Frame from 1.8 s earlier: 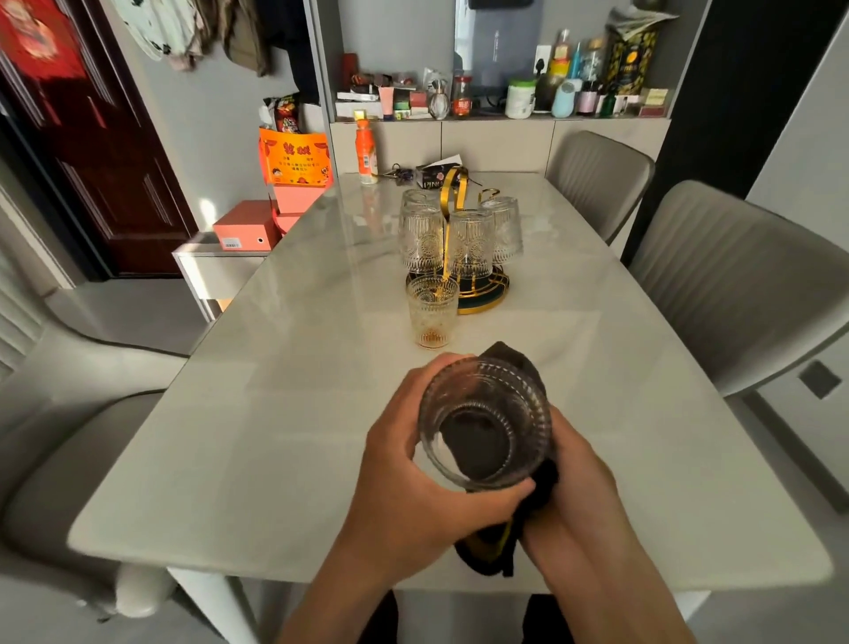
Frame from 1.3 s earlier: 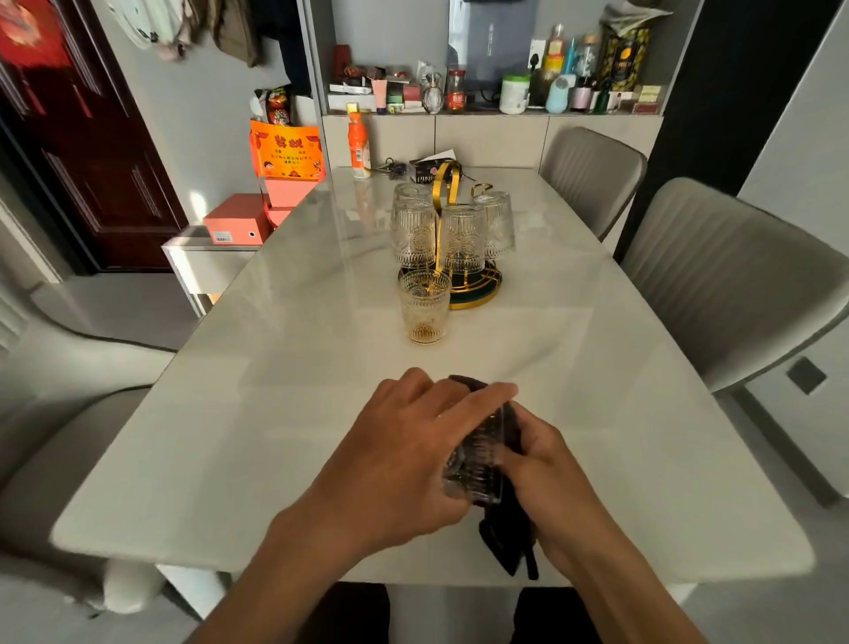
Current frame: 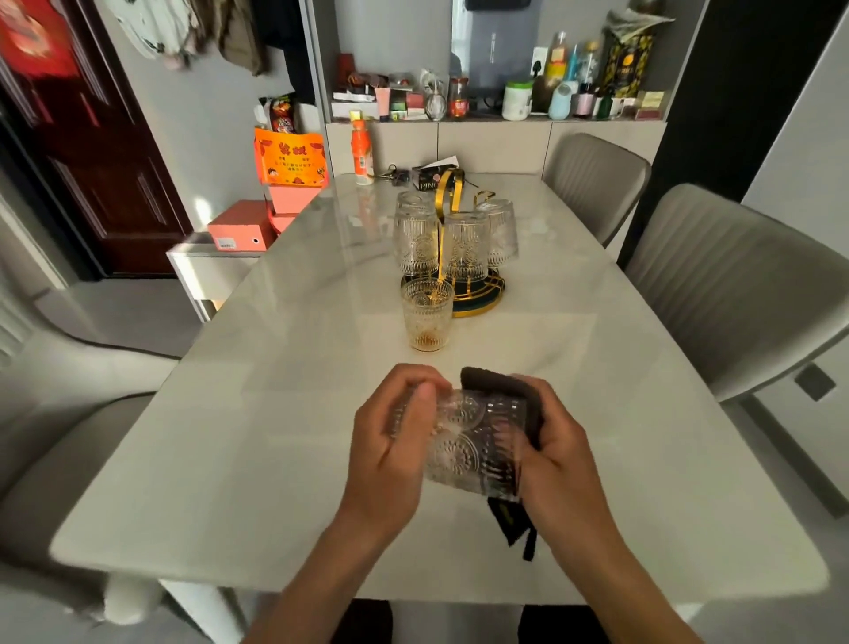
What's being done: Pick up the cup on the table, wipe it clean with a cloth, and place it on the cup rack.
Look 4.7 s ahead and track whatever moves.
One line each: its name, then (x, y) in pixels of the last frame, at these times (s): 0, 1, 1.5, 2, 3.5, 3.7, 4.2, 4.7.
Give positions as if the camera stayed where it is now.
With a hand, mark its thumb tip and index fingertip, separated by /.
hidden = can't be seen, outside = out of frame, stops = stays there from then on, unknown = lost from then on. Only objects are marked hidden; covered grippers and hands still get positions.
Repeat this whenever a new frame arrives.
clear embossed glass cup: (462, 441) (492, 408) (461, 427) (471, 419) (489, 153) (487, 173) (476, 199) (426, 204)
dark gray and yellow cloth: (515, 445) (531, 444) (524, 427) (483, 521) (527, 345) (527, 346) (526, 351) (514, 356)
left hand: (435, 382)/(459, 395) (464, 356)/(482, 359) (436, 347)/(449, 360) (429, 385)/(448, 353) (509, 161)/(501, 121) (506, 180)/(502, 146) (499, 202)/(485, 195) (476, 187)/(474, 168)
right hand: (492, 418)/(475, 381) (514, 404)/(509, 348) (510, 401)/(493, 366) (467, 434)/(457, 424) (540, 343)/(509, 337) (544, 337)/(517, 327) (551, 331)/(522, 329) (542, 333)/(515, 327)

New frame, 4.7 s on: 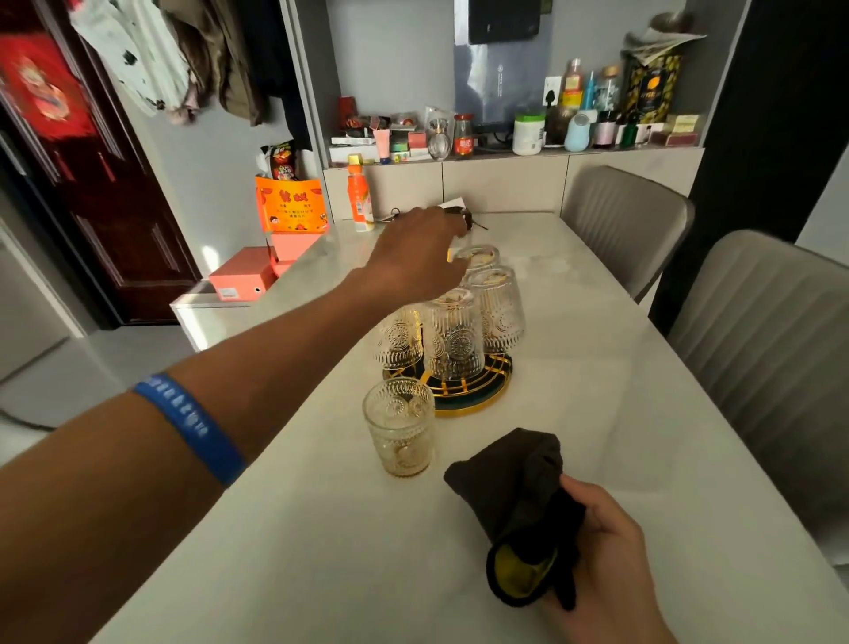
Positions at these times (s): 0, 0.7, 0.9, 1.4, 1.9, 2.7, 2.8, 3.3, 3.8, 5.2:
clear embossed glass cup: (401, 426) (401, 426) (401, 426) (401, 426) (376, 467) outside outside outside outside outside
dark gray and yellow cloth: (519, 507) (515, 527) (511, 531) (509, 529) (539, 619) outside outside outside outside outside
green and gold cup rack with glasses: (448, 348) (424, 350) (419, 352) (405, 361) stops
left hand: (464, 254)/(462, 227) (378, 249)/(396, 240) (370, 251)/(388, 243) (364, 412)/(335, 354) (406, 514)/(365, 437) outside/(327, 602) outside/(363, 602) outside outside outside
right hand: (558, 477)/(520, 453) (551, 496)/(511, 467) (549, 497)/(506, 471) (546, 508)/(503, 474) (550, 622)/(522, 532) outside outside outside outside outside

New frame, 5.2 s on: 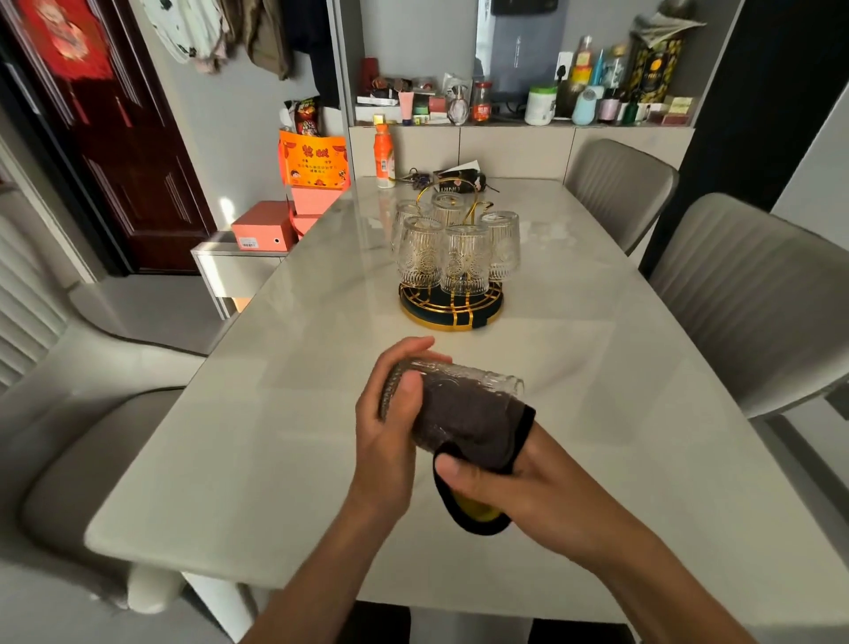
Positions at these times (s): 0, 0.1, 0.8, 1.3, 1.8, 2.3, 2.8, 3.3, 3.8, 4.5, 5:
clear embossed glass cup: (454, 402) (459, 408) (455, 403) (466, 398) (463, 401) (467, 407) (458, 387) (470, 390) (465, 397) (457, 443) (411, 411)
dark gray and yellow cloth: (472, 438) (473, 442) (474, 438) (469, 425) (473, 429) (461, 441) (477, 419) (471, 420) (467, 428) (519, 398) (463, 416)
left hand: (427, 368)/(446, 353) (444, 364)/(457, 368) (434, 363)/(446, 369) (443, 348)/(456, 358) (429, 352)/(447, 353) (457, 343)/(471, 363) (421, 346)/(447, 343) (443, 333)/(451, 347) (432, 345)/(453, 363) (476, 477)/(474, 395) (428, 395)/(431, 365)
right hand: (431, 457)/(416, 402) (432, 464)/(415, 411) (429, 457)/(421, 419) (431, 451)/(424, 397) (428, 460)/(416, 397) (423, 465)/(417, 393) (433, 443)/(426, 384) (428, 451)/(415, 404) (423, 470)/(433, 461) (479, 434)/(472, 402) (418, 468)/(430, 372)

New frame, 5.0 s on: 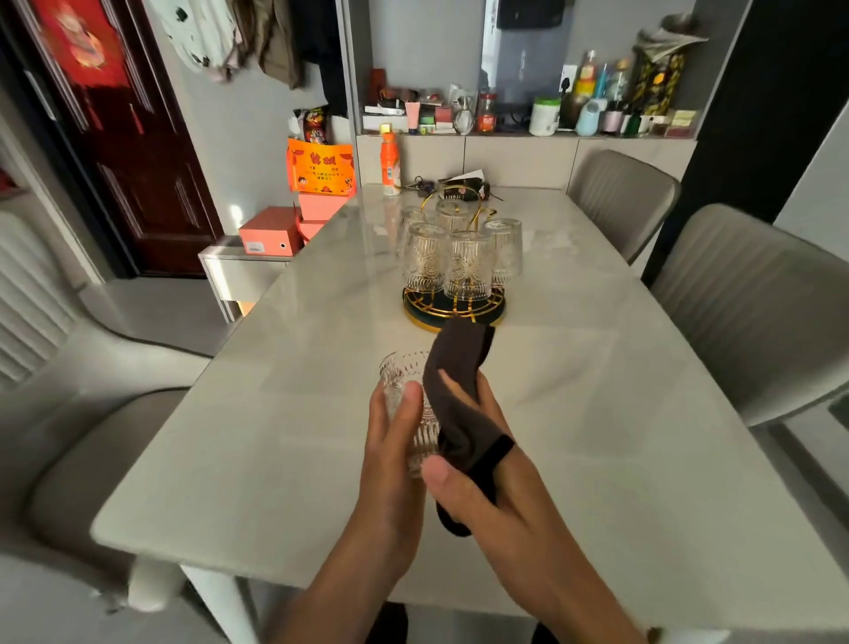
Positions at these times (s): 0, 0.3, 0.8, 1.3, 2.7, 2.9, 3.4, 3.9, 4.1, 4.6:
clear embossed glass cup: (411, 409) (410, 394) (449, 409) (416, 391) (437, 430) (402, 397) (435, 422) (439, 419) (451, 417) (458, 410)
dark gray and yellow cloth: (462, 412) (457, 417) (499, 405) (450, 395) (481, 402) (445, 379) (478, 410) (467, 465) (497, 414) (516, 404)
left hand: (428, 393)/(432, 365) (430, 389)/(423, 369) (452, 389)/(451, 365) (419, 360)/(460, 362) (431, 380)/(478, 375) (391, 368)/(470, 370) (411, 369)/(461, 374) (427, 384)/(443, 377) (474, 394)/(454, 370) (512, 447)/(485, 374)
right hand: (418, 461)/(430, 369) (415, 435)/(439, 357) (483, 379)/(488, 311) (436, 401)/(463, 325) (476, 385)/(492, 314) (421, 423)/(447, 337) (474, 378)/(487, 319) (462, 404)/(474, 361) (504, 352)/(483, 327) (528, 329)/(494, 337)

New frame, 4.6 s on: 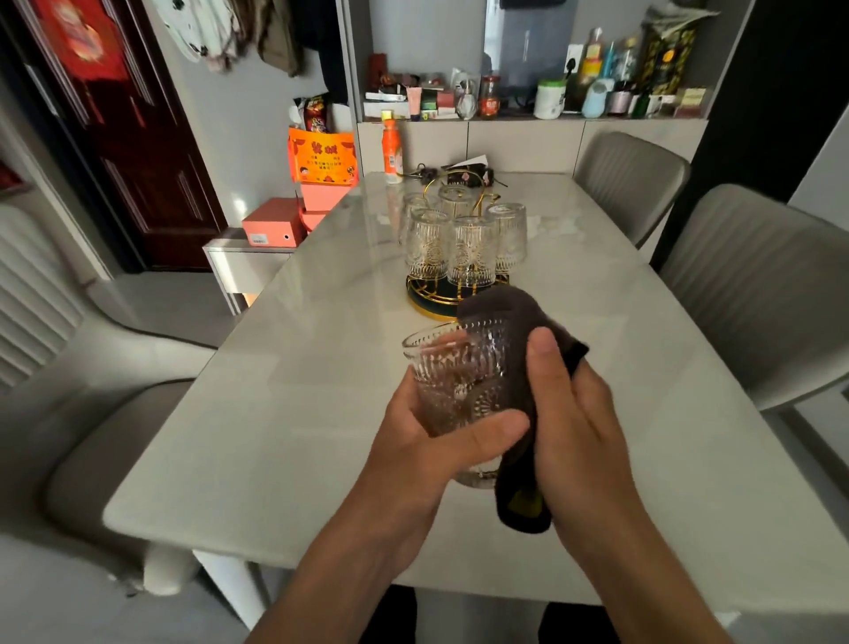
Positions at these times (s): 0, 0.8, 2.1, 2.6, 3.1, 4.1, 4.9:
clear embossed glass cup: (462, 398) (423, 352) (473, 437) (471, 421) (467, 429) (447, 439) (465, 417)
dark gray and yellow cloth: (520, 392) (479, 421) (521, 498) (481, 484) (498, 474) (486, 473) (529, 483)
left hand: (517, 435)/(489, 362) (423, 331)/(479, 336) (496, 491)/(478, 392) (428, 384)/(454, 377) (438, 365)/(465, 383) (412, 381)/(432, 394) (439, 350)/(460, 368)
right hand: (533, 315)/(498, 323) (463, 435)/(482, 368) (485, 425)/(468, 411) (489, 416)/(472, 396) (499, 400)/(485, 383) (478, 408)/(463, 392) (502, 380)/(491, 368)

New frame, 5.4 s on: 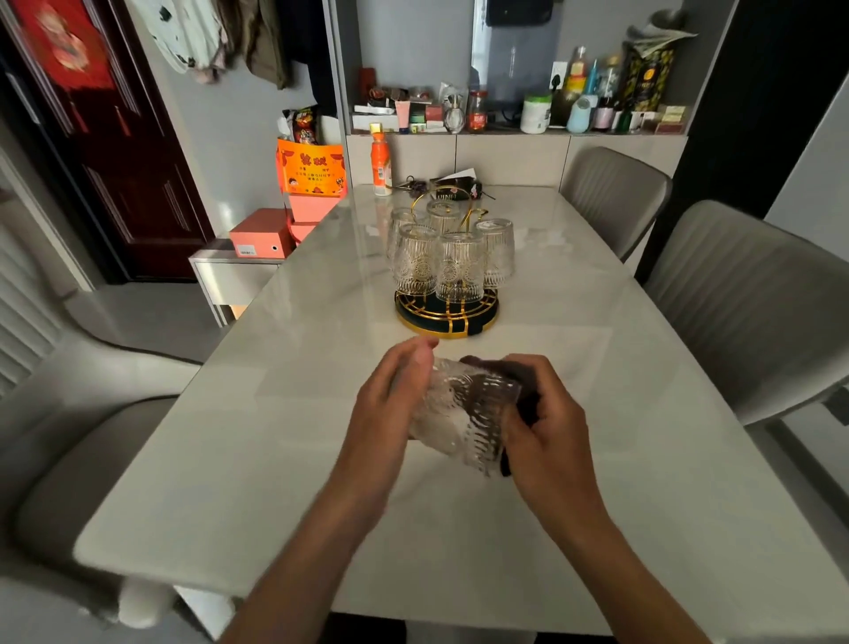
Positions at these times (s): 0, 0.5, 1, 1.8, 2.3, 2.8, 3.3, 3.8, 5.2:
clear embossed glass cup: (460, 412) (443, 403) (441, 215) (489, 181) (478, 209) (477, 217) stops
dark gray and yellow cloth: (511, 398) (484, 370) (501, 419) (497, 383) (498, 379) (511, 389) (524, 389) (531, 257) (482, 441)
left hand: (430, 353)/(449, 347) (420, 349)/(430, 365) (446, 159)/(420, 160) (513, 184)/(501, 151) (498, 209)/(487, 200) (512, 291)/(523, 260) (516, 342)/(511, 309) (485, 250)/(492, 206) (442, 500)/(448, 488)
right hand: (487, 389)/(483, 374) (499, 390)/(481, 355) (497, 355)/(491, 334) (498, 352)/(499, 345) (504, 360)/(509, 346) (513, 352)/(516, 334) (539, 319)/(522, 281) (583, 234)/(581, 227) (540, 490)/(515, 474)

